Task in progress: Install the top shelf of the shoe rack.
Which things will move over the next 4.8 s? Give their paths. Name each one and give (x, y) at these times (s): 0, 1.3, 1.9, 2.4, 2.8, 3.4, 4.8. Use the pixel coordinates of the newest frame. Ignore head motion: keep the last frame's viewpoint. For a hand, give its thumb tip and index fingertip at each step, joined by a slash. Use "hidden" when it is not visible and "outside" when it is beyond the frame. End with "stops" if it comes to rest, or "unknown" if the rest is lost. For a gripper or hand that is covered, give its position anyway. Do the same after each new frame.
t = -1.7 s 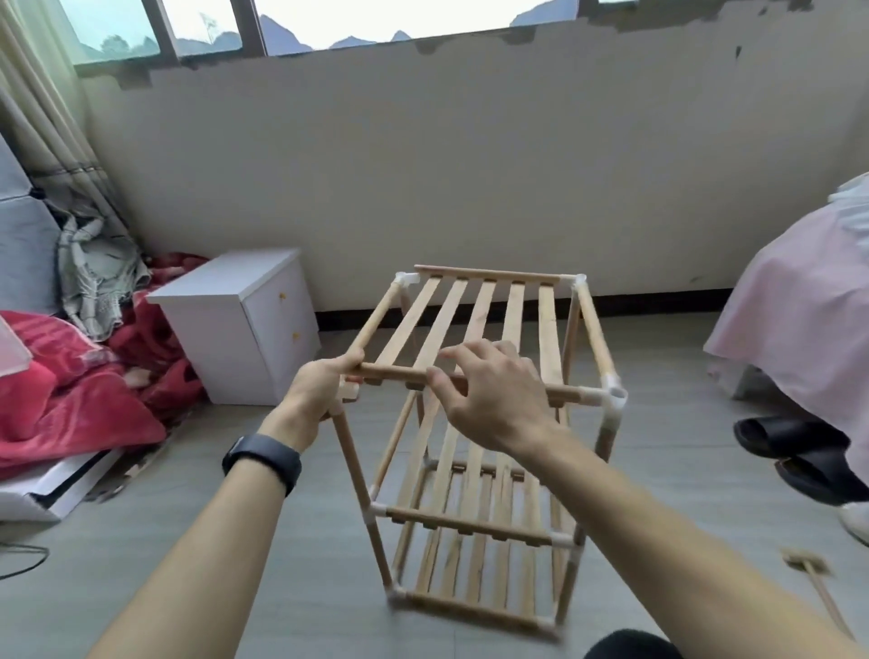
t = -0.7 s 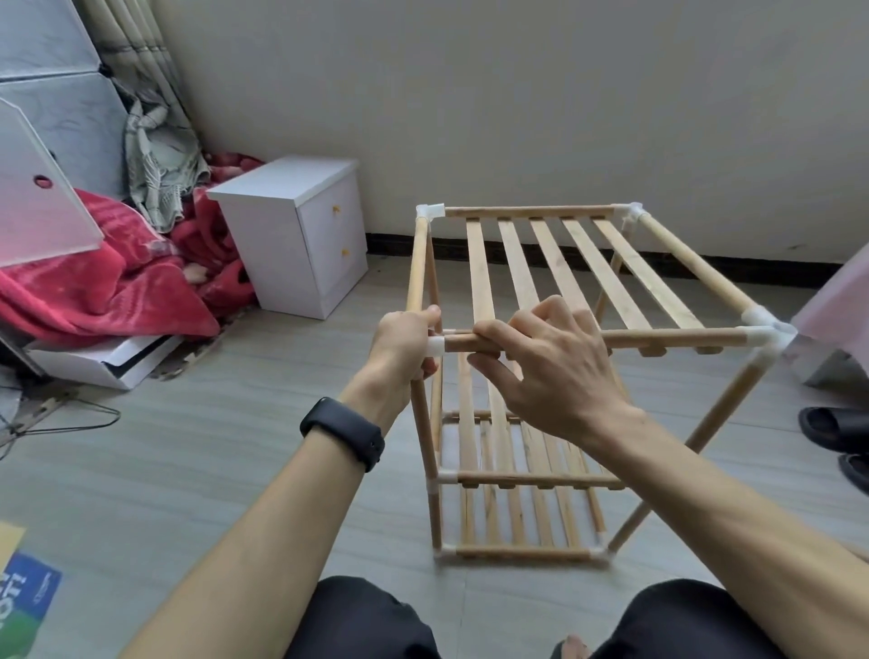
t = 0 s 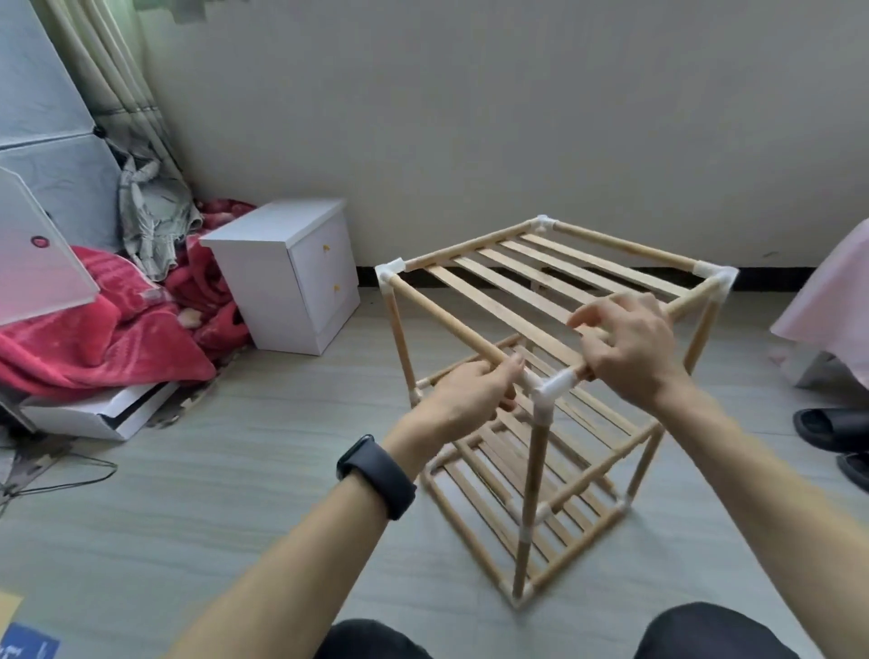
wooden slatted shoe rack: (539, 387) (571, 390) (569, 391) (556, 383) (548, 383) (518, 390) (471, 405)
left hand: (515, 353)/(520, 384) (452, 326)/(479, 352) (451, 324)/(470, 349) (545, 363)/(535, 353) (579, 399)/(560, 378) (635, 381)/(617, 369) (533, 388)/(513, 323)
right hand: (581, 328)/(569, 328) (486, 322)/(492, 320) (478, 339)/(486, 328) (561, 357)/(527, 343) (626, 330)/(616, 301) (619, 355)/(619, 354) (600, 315)/(569, 351)

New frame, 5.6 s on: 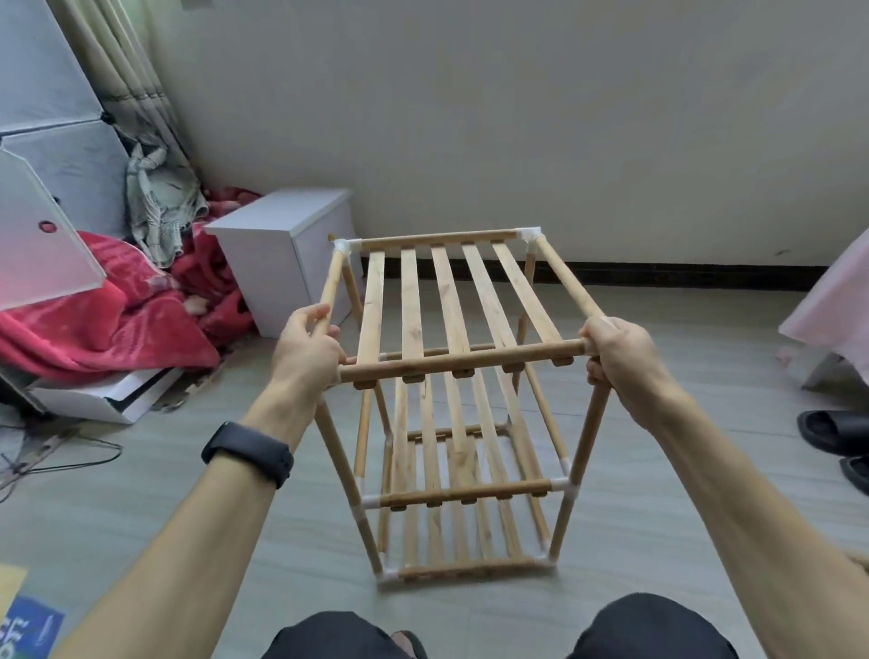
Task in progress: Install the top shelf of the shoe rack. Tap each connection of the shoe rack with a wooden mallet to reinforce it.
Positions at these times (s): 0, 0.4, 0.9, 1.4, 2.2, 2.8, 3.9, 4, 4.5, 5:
wooden slatted shoe rack: (459, 401) (453, 392) (450, 382) (455, 381) (471, 381) (471, 381) (471, 381) (471, 381) (471, 381) (492, 364)
small wooden mallet: outside outside outside outside outside (868, 580) (735, 448) (726, 403) (525, 280) (531, 221)
left hand: (330, 352)/(329, 304) (331, 321)/(322, 303) (371, 306)/(327, 269) (390, 301)/(372, 276) (629, 453)/(654, 449) (639, 588)/(638, 554) (702, 369)/(711, 387) (685, 312)/(698, 331) (429, 257)/(433, 251) (430, 312)/(400, 286)
right hand: (584, 326)/(579, 340) (559, 318)/(555, 340) (506, 304)/(540, 272) (509, 311)/(540, 280) (697, 450)/(708, 438) (848, 626)/outside (756, 490)/(760, 547) (740, 439)/(742, 499) (589, 319)/(578, 357) (570, 264)/(563, 292)

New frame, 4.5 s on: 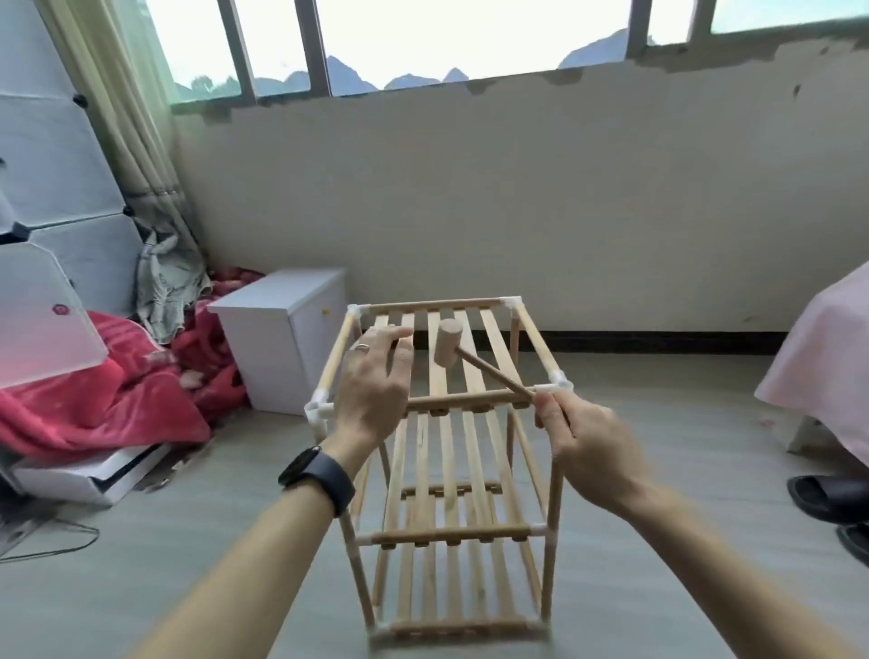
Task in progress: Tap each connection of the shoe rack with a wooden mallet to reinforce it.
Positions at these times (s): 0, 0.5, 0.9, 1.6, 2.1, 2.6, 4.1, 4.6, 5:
wooden slatted shoe rack: (445, 455) (467, 435) (481, 441) (487, 438) (487, 438) (487, 436) (475, 430) stops
small wooden mallet: (478, 363) (490, 306) (502, 333) (630, 406) (623, 377) (644, 364) (566, 339) (579, 360) (629, 368)
left hand: (402, 340)/(408, 333) (405, 387)/(380, 363) (472, 405)/(466, 396) (509, 378)/(505, 399) (509, 377)/(502, 396) (511, 378)/(504, 395) (514, 378)/(506, 389) (518, 376)/(507, 387) (551, 402)/(540, 396)
right hand: (541, 393)/(537, 427) (531, 341)/(528, 365) (547, 384)/(530, 403) (694, 437)/(704, 475) (698, 420)/(706, 459) (702, 421)/(709, 462) (576, 237)/(590, 271) (588, 261)/(594, 303) (725, 341)/(685, 382)

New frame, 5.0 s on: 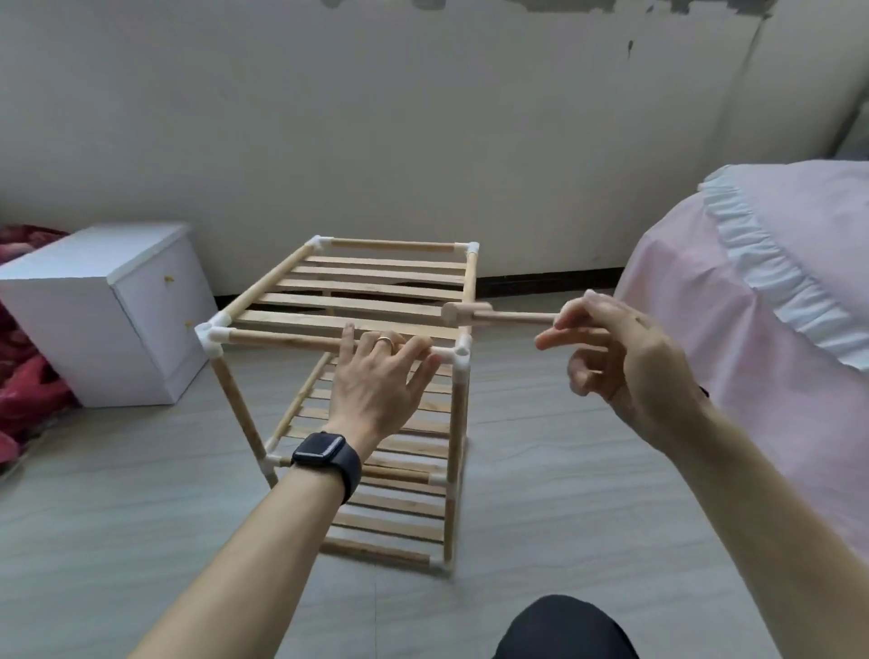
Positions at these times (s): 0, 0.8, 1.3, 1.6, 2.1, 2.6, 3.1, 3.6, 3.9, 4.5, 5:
wooden slatted shoe rack: (364, 394) (373, 408) (372, 410) (378, 417) (377, 414) (357, 408) (349, 416) (355, 424) stops
small wooden mallet: (505, 317) (534, 352) (539, 300) (543, 288) (376, 298) (409, 272) (508, 358) (510, 343) (507, 336) (529, 282) (531, 288)
left hand: (434, 358)/(424, 352) (461, 357)/(440, 354) (458, 358)/(438, 355) (490, 347)/(475, 349) (262, 360)/(287, 365) (341, 388)/(365, 347) (443, 374)/(444, 344) (438, 376)/(420, 365) stops
right hand: (590, 280)/(556, 325) (588, 378)/(571, 354) (593, 362)/(577, 327) (591, 337)/(576, 317) (413, 346)/(397, 341) (446, 303)/(430, 301) (559, 391)/(544, 393) (559, 347)/(555, 362) (564, 348)/(553, 357) (574, 338)/(558, 340) (581, 340)/(567, 341)

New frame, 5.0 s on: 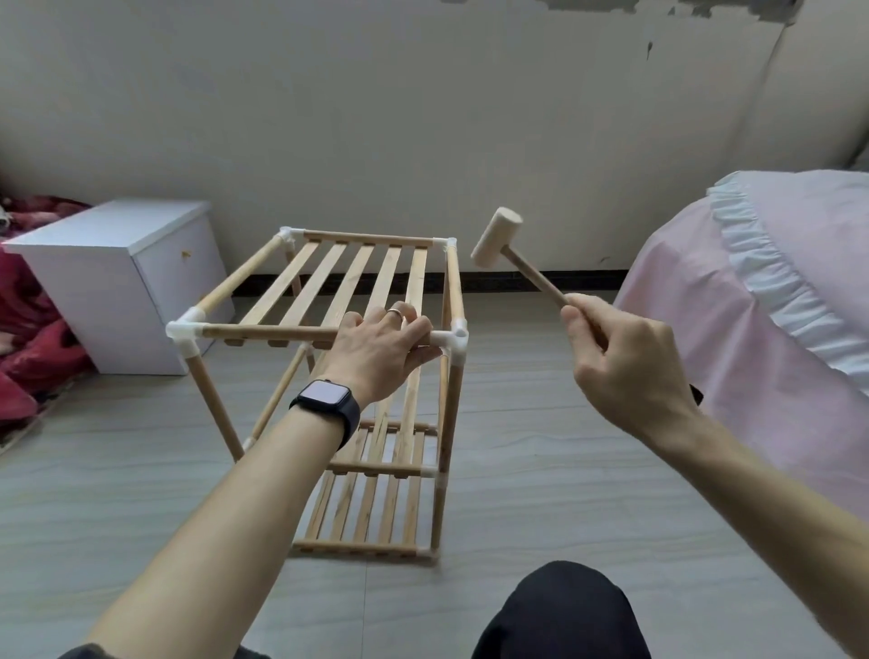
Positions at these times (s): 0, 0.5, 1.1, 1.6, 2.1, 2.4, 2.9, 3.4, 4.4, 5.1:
wooden slatted shoe rack: (350, 389) (353, 389) (347, 391) (345, 384) (351, 385) (344, 383) (358, 387) (360, 372) stops
small wooden mallet: (524, 266) (512, 275) (527, 299) (475, 270) (428, 253) (342, 306) (466, 280) (495, 294) (543, 227) (496, 322)
left hand: (435, 347)/(420, 337) (435, 349)/(419, 339) (405, 345)/(394, 324) (399, 348)/(378, 343) (214, 307)/(209, 310) (217, 319)/(218, 335) (385, 382)/(375, 368) (445, 339)/(410, 346) (441, 334)/(424, 331) (440, 335)/(423, 332)
right hand: (567, 315)/(554, 316) (554, 313)/(543, 318) (545, 204)/(531, 235) (486, 169)/(484, 189) (431, 274)/(433, 276) (349, 339)/(339, 336) (469, 300)/(456, 307) (537, 348)/(525, 337) (574, 288)/(563, 303) (533, 344)/(533, 361)

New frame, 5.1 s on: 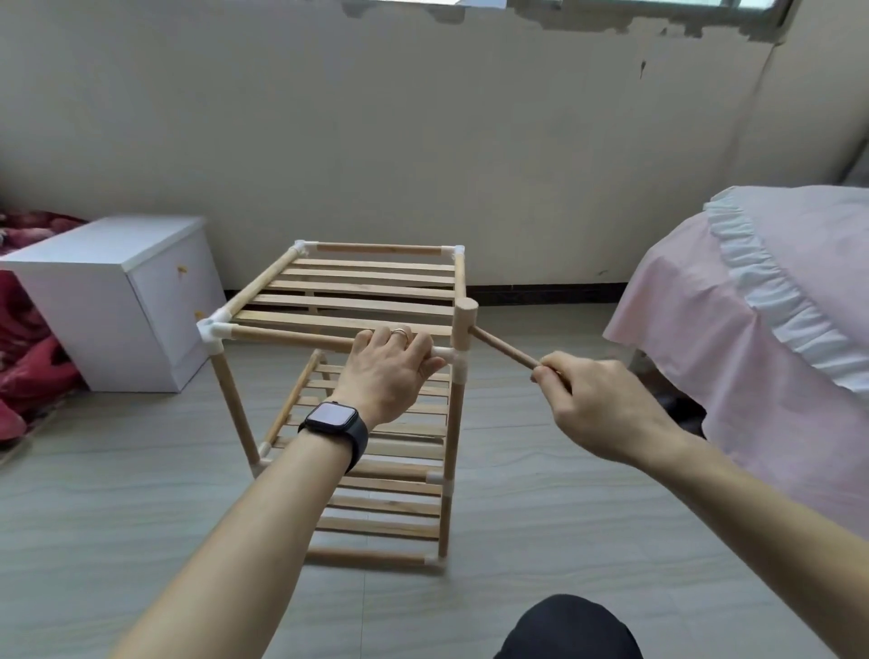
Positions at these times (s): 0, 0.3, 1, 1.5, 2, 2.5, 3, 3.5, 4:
wooden slatted shoe rack: (360, 398) (359, 398) (360, 398) (361, 398) (362, 397) (365, 396) (395, 410) (385, 415) (379, 408)
small wooden mallet: (497, 344) (495, 342) (499, 328) (509, 315) (520, 306) (488, 324) (366, 280) (436, 268) (437, 274)
left hand: (439, 356)/(421, 353) (440, 358)/(421, 355) (439, 359)/(420, 353) (441, 358)/(421, 354) (452, 363)/(422, 361) (338, 351)/(326, 343) (380, 370)/(379, 358) (389, 400)/(378, 393) (433, 379)/(407, 351)
right hand: (536, 367)/(536, 384) (537, 364)/(532, 379) (535, 361)/(533, 381) (541, 360)/(538, 381) (550, 357)/(546, 380) (512, 370)/(498, 387) (400, 319)/(392, 344) (467, 300)/(456, 328) (459, 321)/(435, 340)

